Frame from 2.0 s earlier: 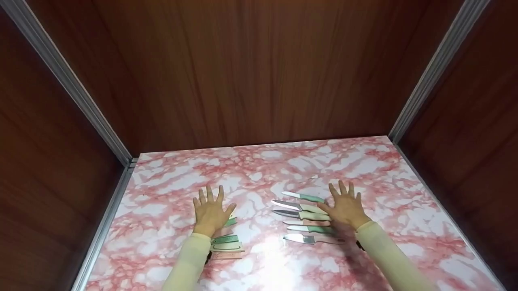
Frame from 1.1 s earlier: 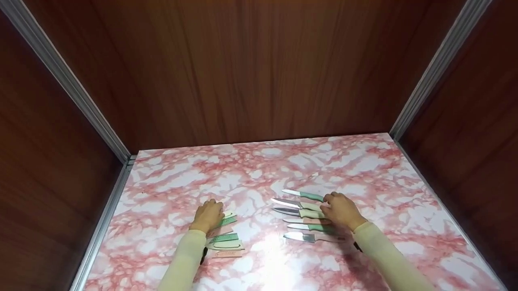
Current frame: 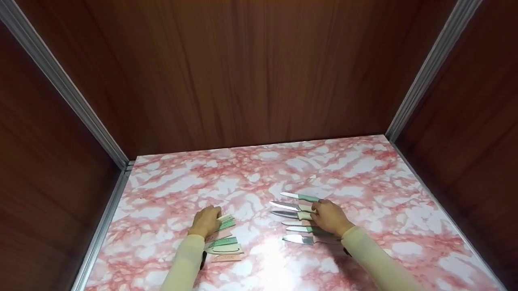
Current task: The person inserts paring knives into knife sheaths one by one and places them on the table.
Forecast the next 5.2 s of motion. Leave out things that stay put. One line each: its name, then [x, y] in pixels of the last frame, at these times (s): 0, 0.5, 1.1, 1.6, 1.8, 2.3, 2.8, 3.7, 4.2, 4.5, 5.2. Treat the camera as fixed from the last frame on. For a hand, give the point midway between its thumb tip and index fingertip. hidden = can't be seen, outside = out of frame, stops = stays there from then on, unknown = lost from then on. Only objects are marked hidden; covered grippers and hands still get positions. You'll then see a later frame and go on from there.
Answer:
cream knife sheath: [223, 217] [221, 212] [227, 210] [228, 211] [229, 211] [236, 214] [246, 216] [251, 217] [254, 219] [255, 219] [258, 221]
left hand: [224, 218] [226, 210] [233, 209] [233, 210] [234, 209] [241, 211] [251, 213] [257, 215] [260, 217] [261, 217] [264, 219]
right hand: [315, 210] [314, 213] [312, 213] [311, 214] [311, 215] [308, 212] [306, 212] stops

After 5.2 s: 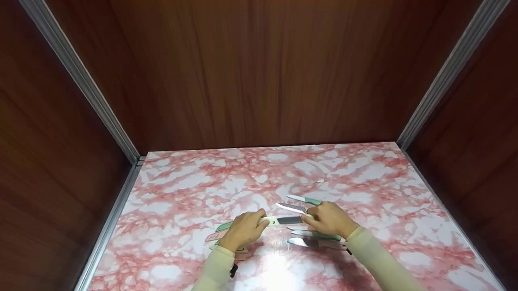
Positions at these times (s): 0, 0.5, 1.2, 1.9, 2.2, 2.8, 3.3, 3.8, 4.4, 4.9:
cream knife sheath: [265, 221] [268, 222] [271, 224] [273, 225] [274, 224] [275, 225] [276, 225] [276, 225] [278, 224] [281, 226]
left hand: [271, 220] [273, 221] [275, 221] [278, 223] [279, 222] [280, 223] [281, 223] [281, 222] stops

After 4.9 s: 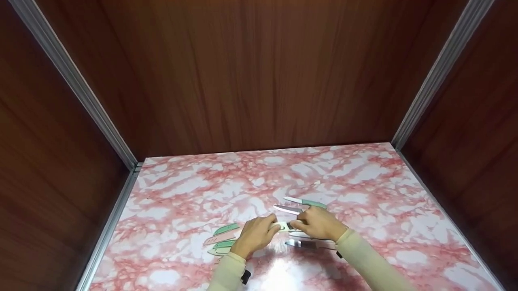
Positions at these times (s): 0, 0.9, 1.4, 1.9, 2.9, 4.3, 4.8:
cream-handled paring knife: [290, 226] [290, 226] [288, 226] [294, 210] [312, 187] [297, 177] [295, 176]
cream knife sheath: [278, 227] [281, 227] [279, 227] [277, 210] [299, 180] [293, 167] [293, 167]
left hand: [282, 224] [285, 225] [282, 223] [260, 212] [235, 223] [238, 227] [235, 223]
right hand: [301, 224] [301, 224] [297, 223] [303, 208] [316, 188] [302, 183] [302, 179]

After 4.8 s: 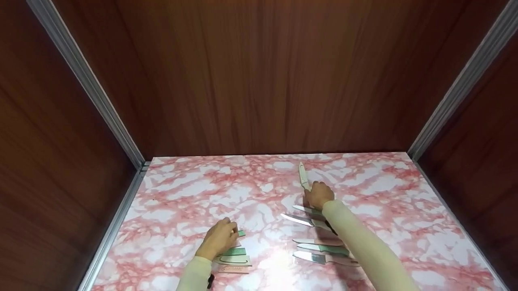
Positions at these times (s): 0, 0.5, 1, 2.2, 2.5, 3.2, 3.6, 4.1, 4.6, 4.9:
green-handled paring knife: [320, 247] [320, 247] [320, 247] [321, 248] [321, 249] [320, 250] [320, 247] [318, 236] [313, 228] [310, 229]
green knife sheath: [239, 234] [238, 234] [237, 233] [238, 232] [239, 232] [240, 232] [242, 232] [252, 227] [263, 226] [267, 230]
left hand: [242, 231] [243, 230] [241, 232] [242, 229] [243, 229] [243, 229] [247, 228] [256, 225] [268, 224] [272, 229]
right hand: [313, 188] [318, 201] [328, 236] [334, 248] [335, 249] [332, 250] [330, 247] [327, 235] [322, 227] [316, 227]

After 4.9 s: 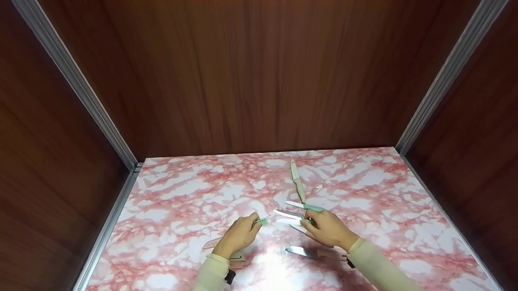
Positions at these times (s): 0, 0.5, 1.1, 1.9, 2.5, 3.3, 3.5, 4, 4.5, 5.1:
green-handled paring knife: [301, 222] [299, 224] [298, 227] [297, 230] [295, 231] stops
green knife sheath: [258, 224] [266, 226] [268, 229] [271, 232] [273, 232] [275, 233] [275, 234] [276, 233] [278, 233] [281, 233]
left hand: [264, 223] [269, 225] [273, 228] [275, 230] [277, 231] [279, 232] [279, 232] [281, 231] stops
right hand: [306, 220] [304, 221] [305, 226] [302, 229] stops

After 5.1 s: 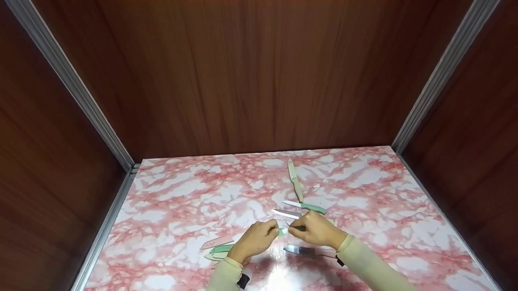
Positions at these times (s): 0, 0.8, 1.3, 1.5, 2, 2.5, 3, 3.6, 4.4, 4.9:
green-handled paring knife: [289, 230] [287, 231] [289, 222] [292, 217] [307, 208] [323, 195] [325, 189] [316, 188] [309, 185] [309, 183]
green knife sheath: [278, 232] [280, 232] [275, 222] [277, 217] [293, 206] [309, 191] [316, 183] [309, 179] [305, 175] [306, 174]
pink knife sheath: [217, 242] [217, 242] [217, 242] [217, 242] [217, 242] [217, 242] [217, 242] [229, 232] [228, 227] [231, 221]
left hand: [281, 230] [283, 230] [269, 223] [257, 221] [237, 229] [229, 233] [229, 235] [230, 235] [233, 232] [236, 228]
right hand: [298, 230] [294, 231] [294, 221] [298, 215] [314, 207] [325, 194] [330, 187] [320, 189] [314, 187] [314, 183]

